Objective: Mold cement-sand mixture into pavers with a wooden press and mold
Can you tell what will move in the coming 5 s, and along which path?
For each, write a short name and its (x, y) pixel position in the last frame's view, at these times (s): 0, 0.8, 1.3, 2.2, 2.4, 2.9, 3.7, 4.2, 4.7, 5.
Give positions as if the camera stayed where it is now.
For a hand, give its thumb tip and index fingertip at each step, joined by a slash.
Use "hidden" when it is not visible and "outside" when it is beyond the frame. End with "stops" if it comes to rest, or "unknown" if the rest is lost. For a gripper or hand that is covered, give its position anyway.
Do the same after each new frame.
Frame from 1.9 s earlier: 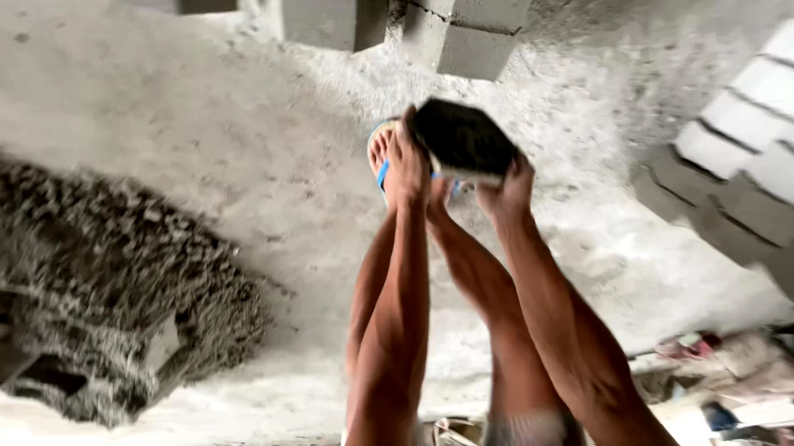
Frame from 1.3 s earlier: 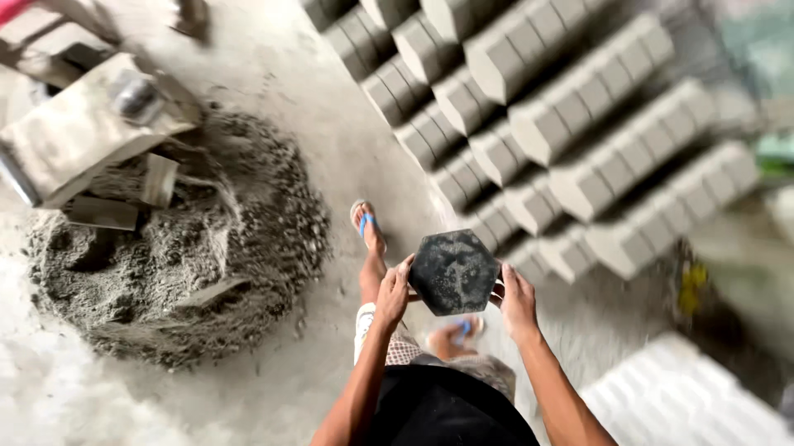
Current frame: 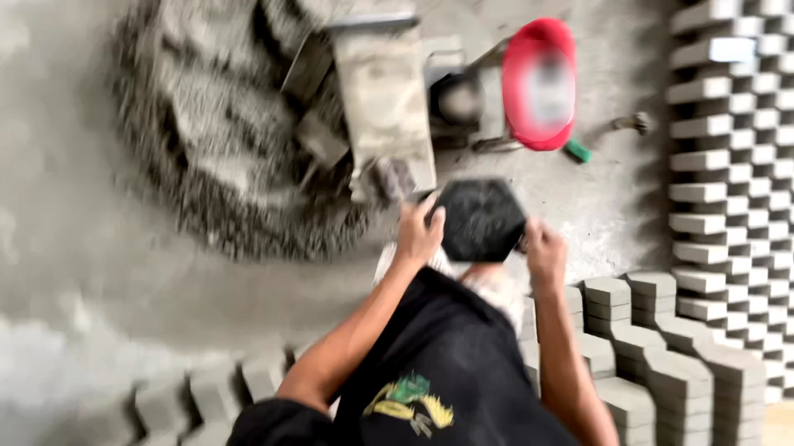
black hexagonal plate: (479, 221) (404, 65) (367, 107) (367, 107) (367, 107) hidden hidden hidden hidden hidden
metal hexagonal paver mold with handles: (449, 97) (449, 97) (449, 97) (468, 87) (410, 97) (378, 102) stops
small metal scraper plate: (323, 139) (323, 139) (323, 139) (323, 139) (323, 139) (323, 139) (323, 139) (323, 139) (325, 145) (227, 141)
small metal scraper plate: (308, 64) (308, 64) (308, 64) (308, 64) (308, 64) (308, 64) (308, 64) (307, 86) (316, 97) outside
left hand: (445, 209)/(436, 197) (416, 94)/(408, 107) (388, 126)/(380, 136) (463, 164)/(467, 157) (416, 164)/(417, 167) (385, 136)/(376, 156) (401, 71)/(381, 77) (335, 128)/(318, 137) (324, 148)/(313, 156) (242, 153)/(235, 156)
right hand: (532, 223)/(524, 226) (413, 26)/(408, 30) (389, 73)/(387, 73) (450, 6)/(466, 18) (391, 31)/(398, 40) (360, 43)/(369, 49) (395, 61)/(389, 73) (322, 79)/(304, 79) (306, 78)/(304, 75) outside

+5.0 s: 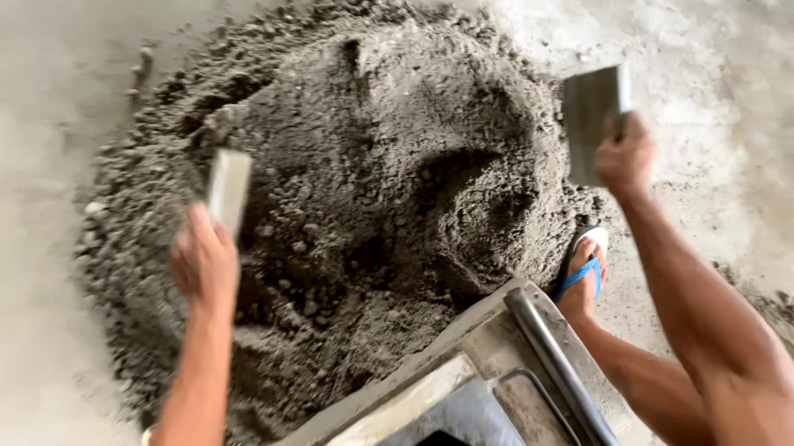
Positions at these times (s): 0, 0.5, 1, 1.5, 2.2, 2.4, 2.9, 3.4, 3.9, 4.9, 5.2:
small metal scraper plate: (228, 196) (295, 188) (302, 277) (244, 344) (311, 435) outside outside outside outside outside outside
small metal scraper plate: (594, 121) (463, 153) (416, 212) (429, 219) (401, 365) (383, 432) (477, 415) outside (425, 412) (403, 292) (373, 337)
left hand: (224, 226)/(210, 216) (301, 211)/(297, 214) (313, 305)/(320, 300) (278, 383)/(278, 375) outside outside outside outside/(308, 439) outside outside outside
right hand: (601, 126)/(602, 133) (479, 179)/(472, 179) (420, 242)/(418, 236) (460, 280)/(451, 283) (446, 404)/(413, 391) outside outside outside outside (446, 297)/(435, 296) (370, 338)/(379, 327)

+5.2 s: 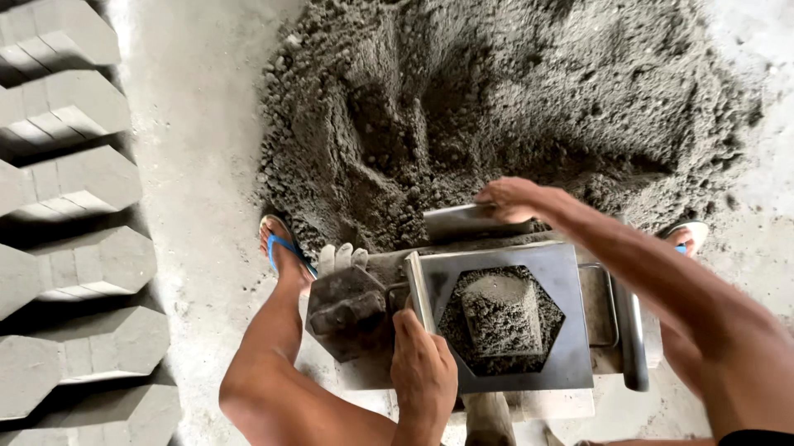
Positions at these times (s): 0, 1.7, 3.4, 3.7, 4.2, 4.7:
small metal scraper plate: (419, 291) (507, 265) (435, 202) stops
small metal scraper plate: (469, 222) (505, 373) hidden hidden hidden hidden
wooden hexagonal press with handle: hidden hidden outside (309, 419) outside (544, 322)
steel pipe: (628, 328) (628, 328) (628, 328) (628, 328) (628, 328) (639, 300)
left hand: (426, 330)/(419, 316) (477, 295)/(503, 267) (239, 365)/(214, 352) (323, 397)/(310, 390) (244, 405)/(206, 378) (575, 325)/(539, 273)
right hand: (476, 213)/(483, 211) (557, 351)/(541, 362) (281, 321)/(281, 306) (253, 424)/(244, 412) (478, 299)/(473, 282) (614, 276)/(640, 263)

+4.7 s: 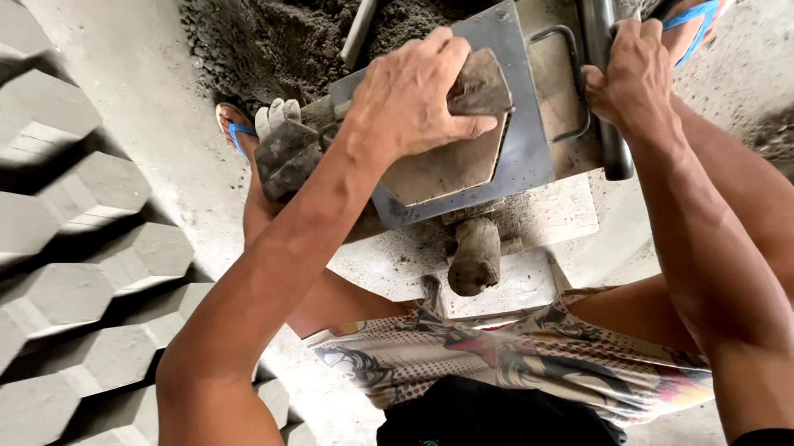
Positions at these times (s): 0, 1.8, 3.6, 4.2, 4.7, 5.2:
wooden hexagonal press with handle: (447, 124) (416, 148) (247, 347) (251, 354) hidden hidden
steel pipe: (608, 87) (465, 188) hidden (563, 80) stops
left hand: (498, 124)/(452, 71) (416, 148)/(393, 112) (298, 299)/(255, 297) (229, 260)/(205, 253) (442, 57)/(413, 26) outside
right hand: (585, 69)/(618, 40) (458, 167)/(461, 191) (270, 280)/(248, 290) (352, 198)/(347, 170) outside unknown

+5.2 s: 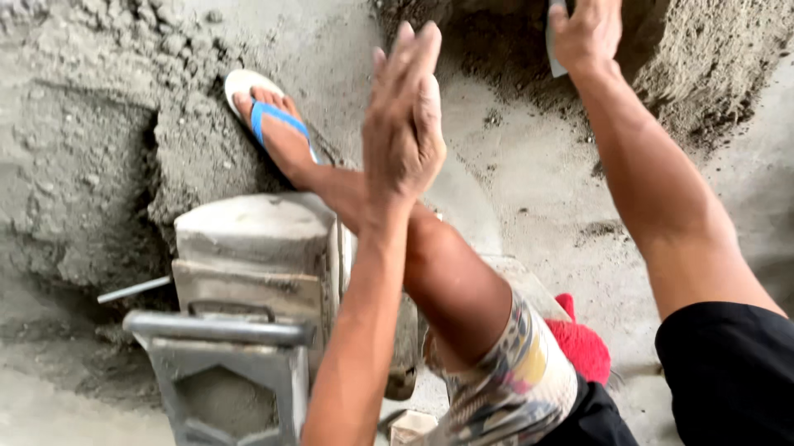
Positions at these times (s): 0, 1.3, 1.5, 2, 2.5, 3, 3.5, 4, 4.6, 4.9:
large metal scraper plate: hidden outside (341, 20) (238, 210) (271, 258) (296, 295) (286, 249) (288, 275) (290, 307) (288, 260)
left hand: (423, 86)/(428, 34) (179, 319)/(172, 256) (143, 444)/(120, 398) (214, 421)/(184, 430) outside outside (218, 438)/(193, 430) (211, 427)/(181, 428) outside outside

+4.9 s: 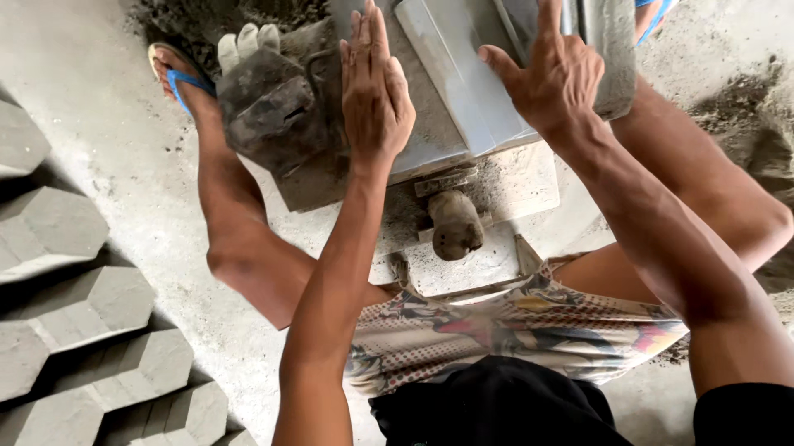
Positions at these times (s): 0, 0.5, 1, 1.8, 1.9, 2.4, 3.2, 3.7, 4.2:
large metal scraper plate: (478, 68) outside (491, 51) outside outside outside (777, 194) outside (718, 195)
left hand: (387, 64)/(373, 17) (401, 44)/outside (416, 47)/(392, 0) outside outside outside outside outside outside
right hand: (482, 49)/outside outside (521, 49)/(532, 72) outside outside outside (768, 216)/(771, 209) outside (724, 213)/(716, 196)

